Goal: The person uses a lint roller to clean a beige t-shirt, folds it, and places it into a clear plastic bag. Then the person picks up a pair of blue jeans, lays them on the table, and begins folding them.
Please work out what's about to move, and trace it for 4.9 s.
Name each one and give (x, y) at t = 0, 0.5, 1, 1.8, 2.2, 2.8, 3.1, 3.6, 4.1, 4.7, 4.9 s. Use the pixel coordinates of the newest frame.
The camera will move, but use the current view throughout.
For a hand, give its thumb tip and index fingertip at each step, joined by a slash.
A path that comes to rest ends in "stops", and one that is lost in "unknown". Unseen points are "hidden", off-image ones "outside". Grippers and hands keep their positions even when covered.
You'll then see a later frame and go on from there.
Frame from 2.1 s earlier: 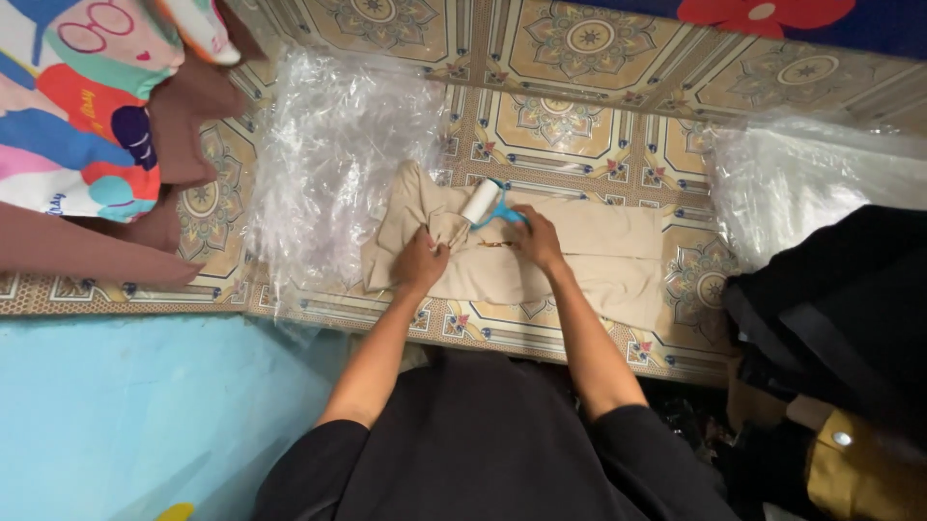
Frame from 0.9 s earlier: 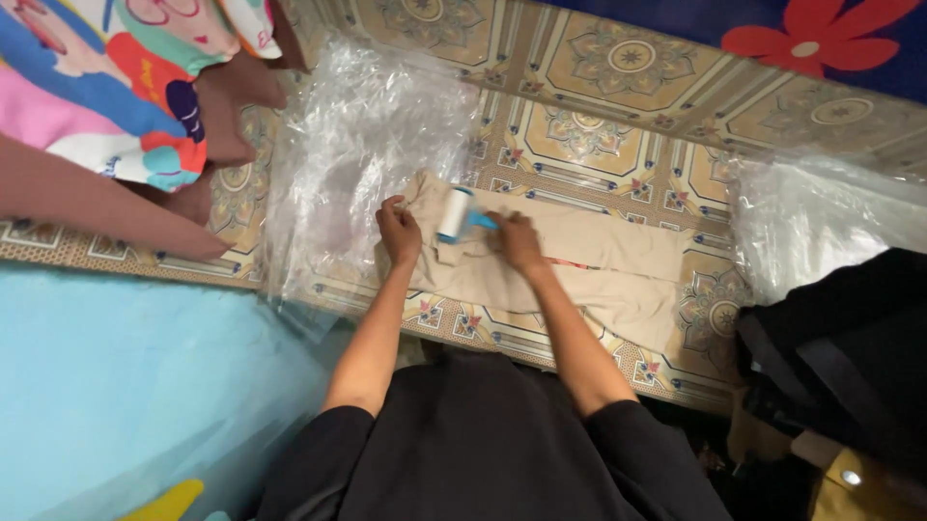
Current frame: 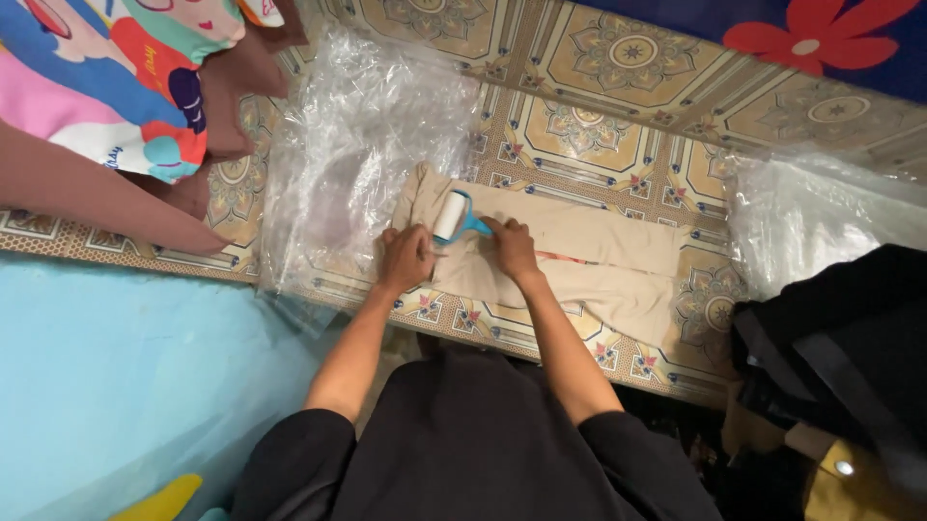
blue lint roller: (461, 219) (489, 218) (480, 213) (504, 212) (424, 171) (452, 222) (406, 224) (503, 244) (566, 267) (586, 242) (585, 238)
left hand: (428, 254)/(423, 249) (432, 196)/(444, 168) (429, 172)/(431, 165) (410, 143)/(406, 129) (442, 242)/(442, 240) (384, 249)/(390, 237) (364, 236)/(367, 221) (414, 252)/(426, 236) (475, 260)/(475, 230) (501, 238)/(492, 208) (499, 229)/(490, 198)
right hand: (495, 238)/(481, 220) (526, 230)/(516, 212) (514, 230)/(510, 214) (540, 230)/(531, 209) (462, 198)/(446, 175) (495, 228)/(472, 213) (449, 236)/(427, 221) (547, 257)/(529, 239) (589, 288)/(587, 267) (604, 265)/(606, 252) (606, 256)/(609, 242)

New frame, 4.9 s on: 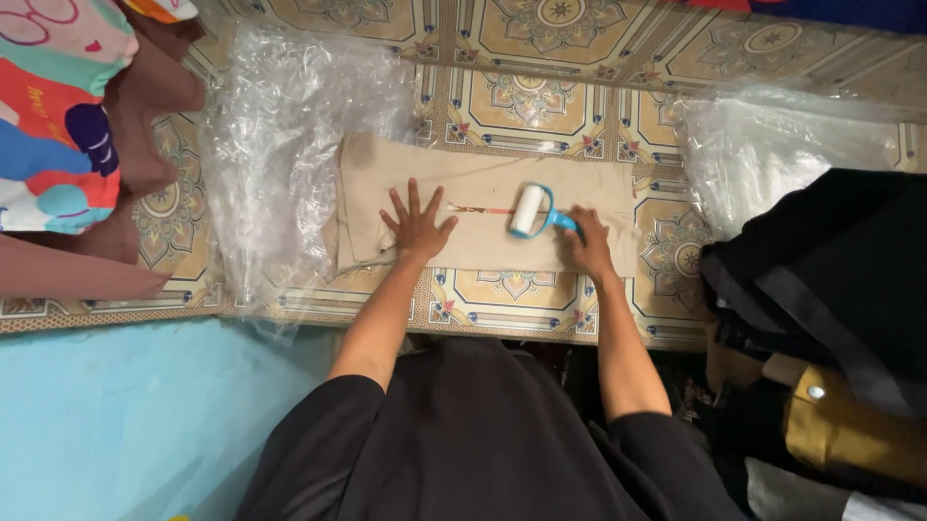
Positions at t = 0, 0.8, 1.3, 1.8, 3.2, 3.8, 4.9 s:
blue lint roller: (540, 214) (521, 279) (521, 279) (521, 279) (536, 248) (501, 179) (549, 208)
beige t-shirt: (484, 210) (487, 208) (488, 205) (454, 200) (446, 207) stops
left hand: (454, 219)/(439, 189) (469, 237)/(456, 200) (471, 231)/(458, 194) (475, 198)/(472, 207) (438, 242)/(433, 218) (484, 259)/(494, 255) (452, 253)/(461, 250)
right hand: (565, 228)/(566, 214) (609, 238)/(643, 223) (615, 220)/(615, 198) (495, 219)/(489, 194) (558, 261)/(546, 244) (502, 198)/(522, 183) (570, 236)/(568, 213)

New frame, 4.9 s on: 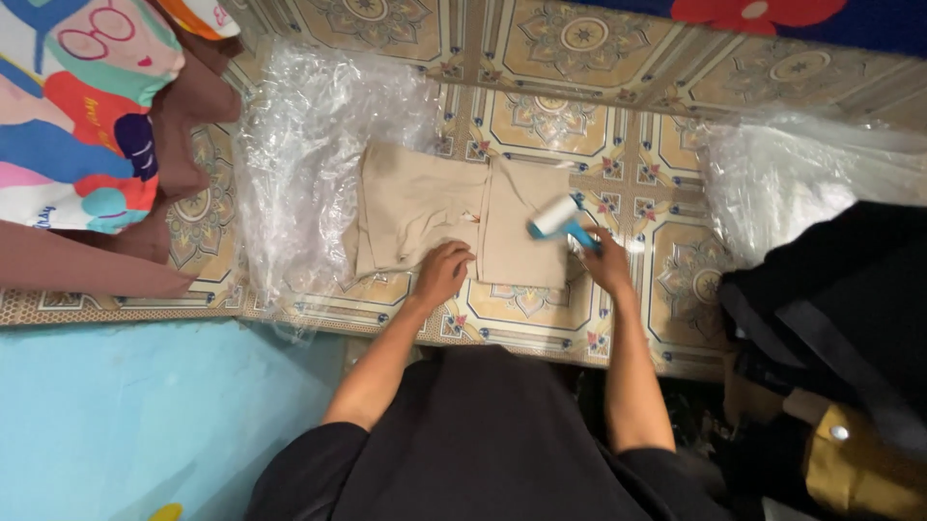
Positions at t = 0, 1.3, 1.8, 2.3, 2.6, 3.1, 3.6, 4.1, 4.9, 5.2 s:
blue lint roller: (563, 223) (504, 249) (633, 250) stops
beige t-shirt: (462, 217) (462, 217) (462, 217) (463, 219) (462, 220) (473, 221) (518, 224) (514, 237) stops
left hand: (464, 263)/(474, 261) (456, 257)/(465, 254) (459, 264)/(467, 259) (427, 260)/(377, 254) (408, 248)/(358, 274) (430, 214)/(421, 209) (509, 253)/(513, 233) (525, 324)/(524, 288) (487, 269)/(475, 253) (474, 242)/(453, 221)
right hand: (583, 251)/(583, 228) (536, 265)/(519, 246) (630, 282)/(643, 263) (483, 249)/(511, 211) (475, 258)/(491, 224) (493, 244)/(507, 222) (570, 258)/(561, 267) (571, 243)/(589, 230) (568, 256)/(578, 234) (564, 247)/(577, 244)

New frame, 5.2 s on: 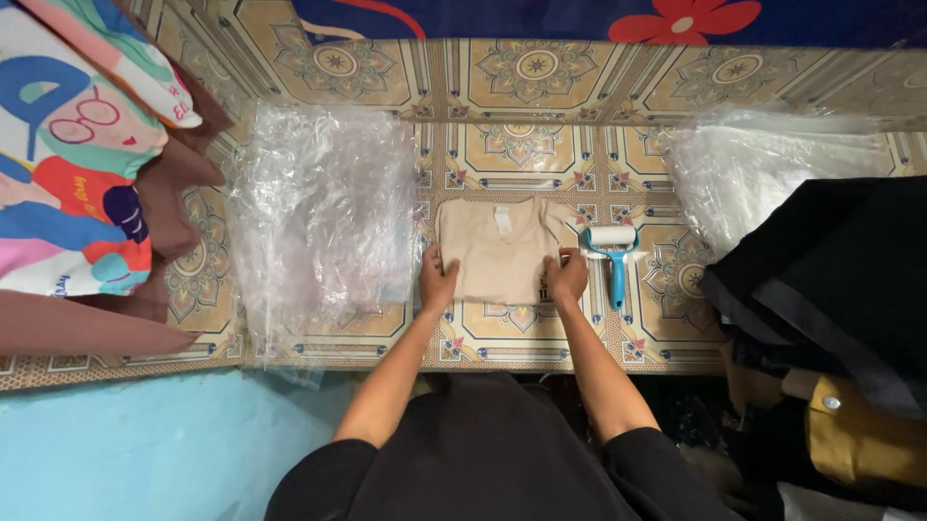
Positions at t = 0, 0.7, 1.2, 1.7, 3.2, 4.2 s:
blue lint roller: (614, 253) (614, 253) (614, 253) (612, 250) (534, 252) (457, 212)
left hand: (460, 261)/(438, 245) (448, 238)/(436, 233) (452, 239)/(455, 216) (532, 302)/(547, 284) (450, 286)/(459, 271) (426, 258)/(429, 249)
right hand: (547, 257)/(560, 253) (599, 267)/(617, 250) (568, 262)/(560, 248) (608, 275)/(625, 247) (533, 276)/(532, 256) (461, 237)/(457, 214)

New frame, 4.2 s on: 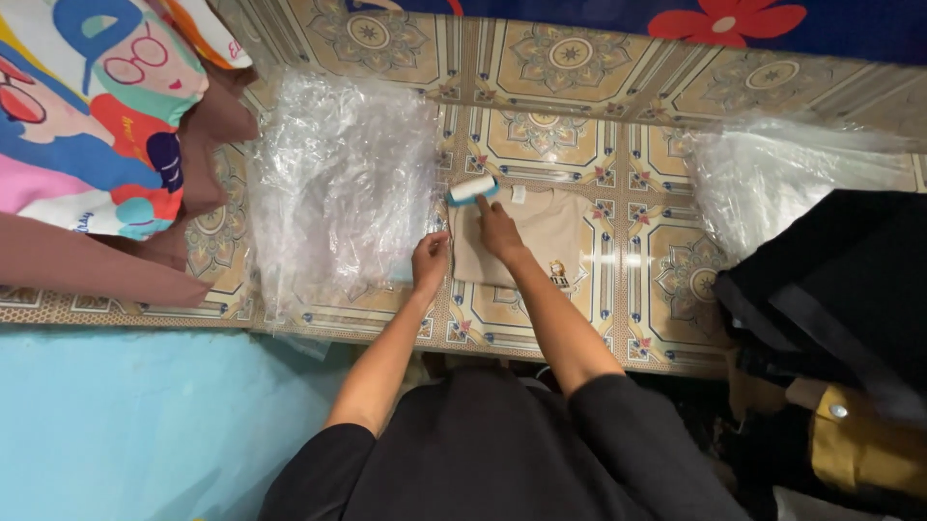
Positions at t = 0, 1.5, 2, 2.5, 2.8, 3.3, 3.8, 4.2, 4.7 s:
blue lint roller: (477, 197) (604, 242) (626, 241) stops
clear plastic bag: hidden hidden hidden hidden hidden (311, 203) (440, 198) (509, 215) (518, 206)
left hand: (444, 239)/(447, 231) (485, 277)/(495, 259) (453, 268)/(463, 258) (347, 261)/(349, 247) (336, 276)/(321, 255) (337, 259)/(329, 246) (416, 244)/(415, 225) (494, 240)/(501, 217) (496, 249)/(500, 243)
right hand: (481, 221)/(479, 198) (602, 264)/(611, 245) (575, 255)/(589, 232) (408, 245)/(401, 230) (351, 267)/(330, 252) (344, 249)/(337, 221) (460, 188)/(472, 157) (501, 235)/(515, 218) (589, 239)/(572, 238)

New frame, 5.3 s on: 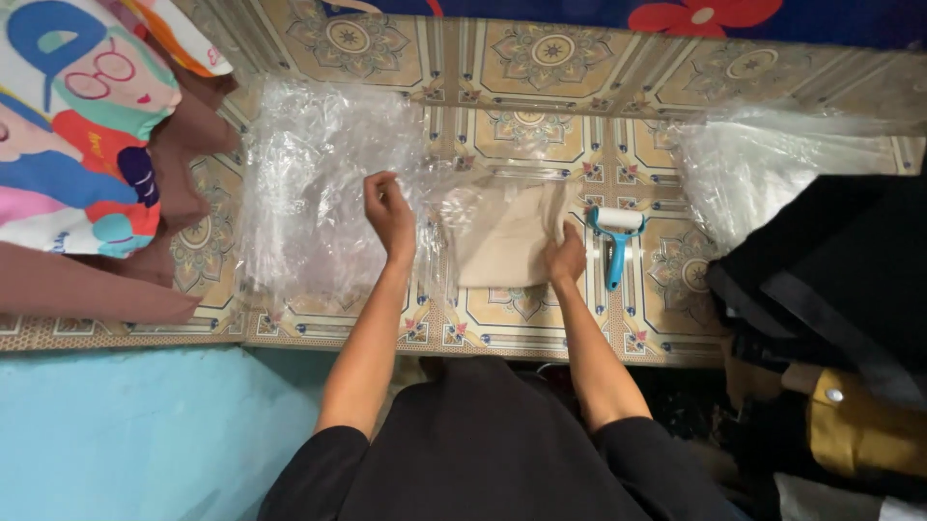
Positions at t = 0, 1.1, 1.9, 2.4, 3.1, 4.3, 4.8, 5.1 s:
beige t-shirt: (510, 234) (566, 215) (517, 252) (530, 233) (512, 224) (504, 225) stops
clear plastic bag: (456, 224) (485, 216) (496, 210) (513, 219) (506, 224) stops
left hand: (392, 183)/(394, 177) (446, 211)/(447, 205) (524, 244)/(525, 242) (502, 228)/(501, 229) (506, 277)/(512, 261) (495, 278)/(499, 248) (494, 263)/(491, 235) (480, 244)/(457, 228)
right hand: (553, 243)/(565, 225) (562, 225)/(572, 219) (514, 264)/(532, 238) (524, 243)/(556, 225) (532, 255)/(546, 225) (520, 262)/(526, 234) (514, 252)/(526, 228) (503, 281)/(507, 254)

